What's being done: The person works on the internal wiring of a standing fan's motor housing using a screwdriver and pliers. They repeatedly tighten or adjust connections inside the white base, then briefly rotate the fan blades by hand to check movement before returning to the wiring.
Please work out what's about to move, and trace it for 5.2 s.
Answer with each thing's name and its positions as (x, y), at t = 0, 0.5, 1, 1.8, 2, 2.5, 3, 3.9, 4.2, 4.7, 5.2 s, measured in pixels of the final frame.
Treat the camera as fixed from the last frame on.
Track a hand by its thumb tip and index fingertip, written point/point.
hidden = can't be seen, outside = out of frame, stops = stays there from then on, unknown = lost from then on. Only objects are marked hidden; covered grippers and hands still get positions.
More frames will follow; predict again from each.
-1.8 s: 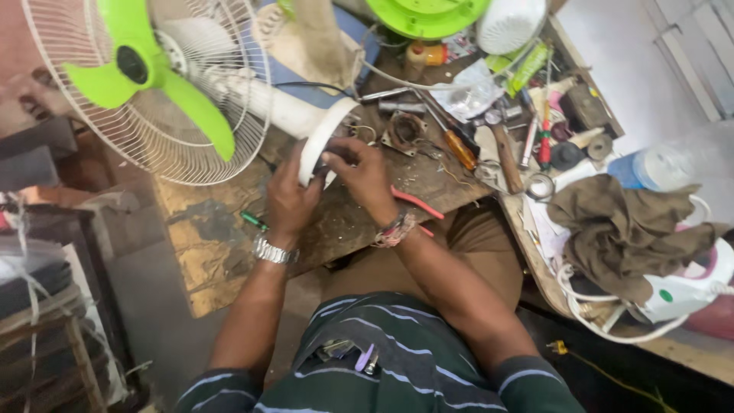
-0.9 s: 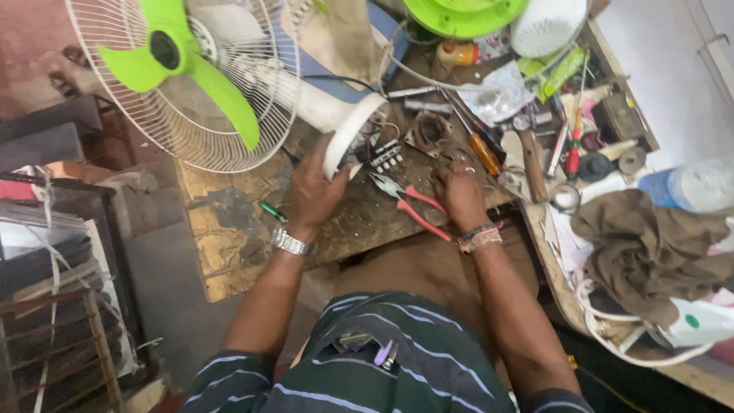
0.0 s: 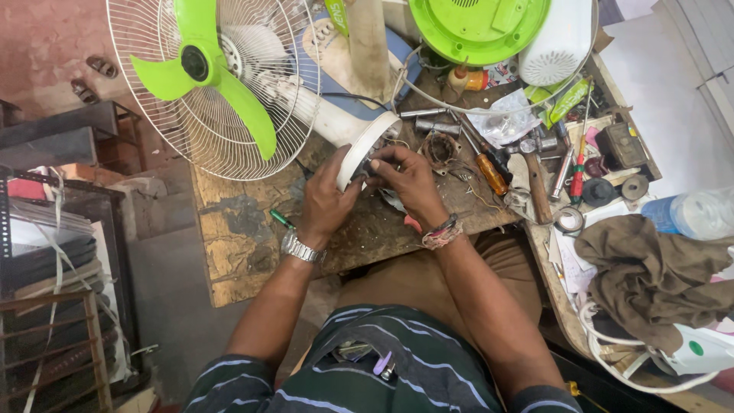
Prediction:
white fan with green blades: (268, 89) (263, 96) (265, 99) (255, 95) (255, 95) (258, 93) (256, 95) (250, 91) (255, 93) (248, 94) (264, 93)
amber-handled screwdriver: (479, 156) (479, 156) (479, 156) (479, 156) (479, 156) (479, 156) (479, 156) (479, 156) (479, 156) (469, 156) (525, 180)
right hand: (374, 163)/(372, 159) (371, 169)/(367, 166) (368, 172)/(366, 169) (361, 167)/(361, 161) (361, 168)/(365, 159) (362, 167)/(365, 161) (365, 163)/(368, 165) (359, 167)/(359, 158) (363, 171)/(364, 163) (486, 176)/(491, 171) (539, 192)/(539, 186)

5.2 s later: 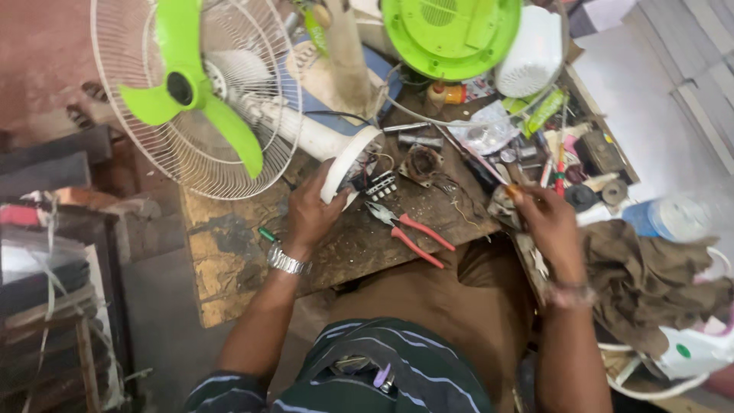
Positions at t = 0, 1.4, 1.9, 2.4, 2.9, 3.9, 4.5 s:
amber-handled screwdriver: (505, 184) (425, 222) (423, 226) (423, 226) (421, 230) (424, 227) (420, 232)
right hand: (517, 195)/(519, 189) (443, 242)/(446, 227) (441, 245)/(445, 230) (444, 242)/(441, 235) (437, 257)/(449, 242) (446, 242)/(454, 232) (443, 248)/(434, 242)

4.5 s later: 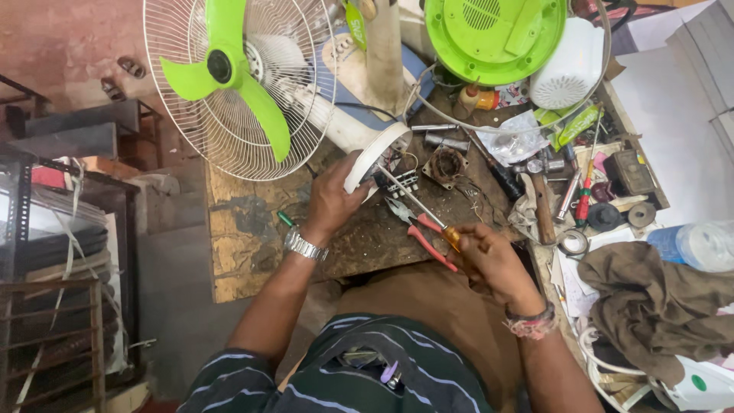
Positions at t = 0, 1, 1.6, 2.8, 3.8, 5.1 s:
amber-handled screwdriver: (438, 223) (441, 219) (451, 236) (350, 245) stops
left hand: (374, 182)/(362, 148) (368, 186)/(357, 152) (368, 190)/(357, 158) (369, 193)/(347, 156) (348, 210)/(332, 179) (347, 214)/(327, 174)
right hand: (460, 240)/(451, 234) (459, 244)/(470, 230) (466, 256)/(467, 244) (391, 255)/(382, 241) (480, 199)/(476, 191) (353, 208)/(352, 202)

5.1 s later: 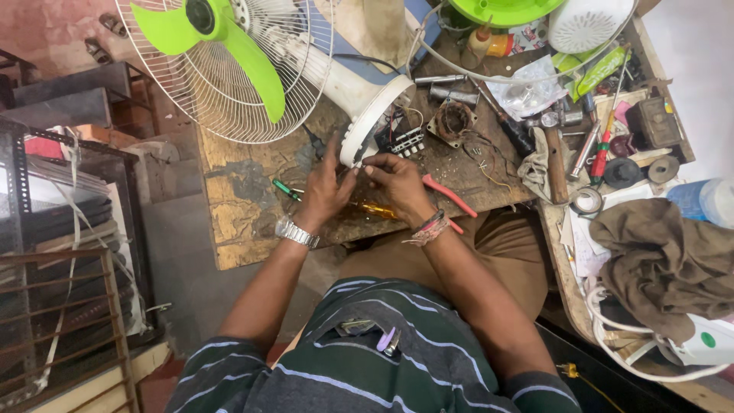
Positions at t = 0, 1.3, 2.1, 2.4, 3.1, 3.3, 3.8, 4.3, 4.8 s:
amber-handled screwdriver: (358, 205) (358, 205) (358, 205) (358, 205) (361, 204) (361, 205) (465, 235) (450, 243) (446, 240)
left hand: (356, 170)/(334, 128) (355, 169)/(333, 126) (356, 166)/(333, 125) (357, 166)/(330, 129) (356, 168)/(328, 128) (335, 174)/(317, 138) (349, 213)/(351, 208) (353, 210)/(349, 203) (368, 199)/(370, 195)
right hand: (362, 164)/(360, 157) (359, 157)/(369, 149) (362, 155)/(370, 152) (363, 158)/(369, 153) (377, 198)/(373, 189) (374, 214)/(368, 200) (493, 261)/(485, 238) (476, 273)/(474, 256) (468, 270)/(466, 252)

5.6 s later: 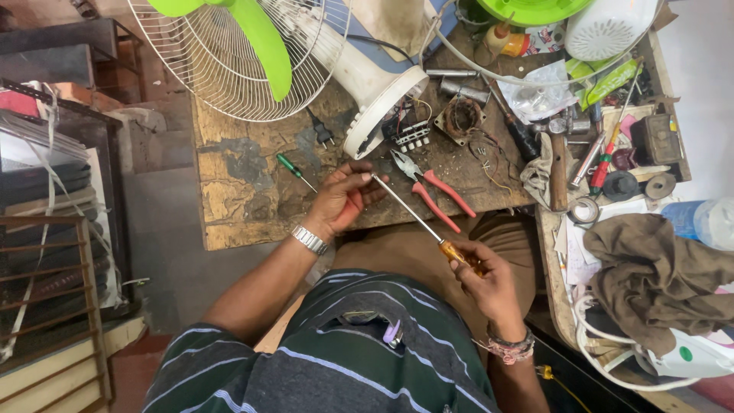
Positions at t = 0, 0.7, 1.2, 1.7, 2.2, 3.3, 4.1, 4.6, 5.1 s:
amber-handled screwdriver: (434, 234) (420, 234) (420, 220) (418, 217) (415, 214) (420, 213) (418, 208) stops
small metal screw: (372, 173) (373, 169) (366, 161) (364, 161) (358, 159) hidden hidden hidden hidden
left hand: (366, 177)/(369, 167) (367, 173)/(374, 170) (361, 166)/(367, 161) (357, 165)/(366, 161) (356, 166)/(341, 139) (357, 161)/(346, 143) (356, 159)/(346, 147) stops
right hand: (452, 263)/(451, 245) (434, 262)/(433, 248) (435, 245)/(434, 230) (435, 240)/(432, 226) (429, 241)/(438, 226) (437, 231)/(444, 219) (436, 229)/(443, 220) (437, 229)/(454, 218) (439, 227)/(448, 216)

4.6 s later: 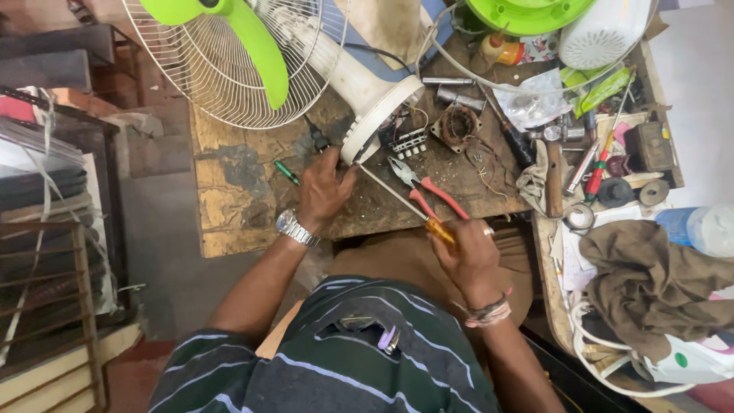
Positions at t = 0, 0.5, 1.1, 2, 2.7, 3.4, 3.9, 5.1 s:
amber-handled screwdriver: (417, 212) (418, 213) (413, 218) (415, 216) (415, 209) (419, 210) (381, 216) (361, 199)
left hand: (353, 167)/(342, 156) (352, 166)/(339, 156) (352, 167)/(339, 160) (354, 167)/(339, 155) (354, 162)/(338, 158) (356, 164)/(339, 158) (360, 166)/(344, 137) (356, 171)/(346, 143)
right hand: (433, 236)/(449, 225) (434, 234)/(444, 223) (432, 227)/(426, 229) (434, 228)/(430, 228) (430, 230)/(438, 215) (437, 216)/(428, 225) (389, 231)/(389, 213) (373, 215)/(367, 196)

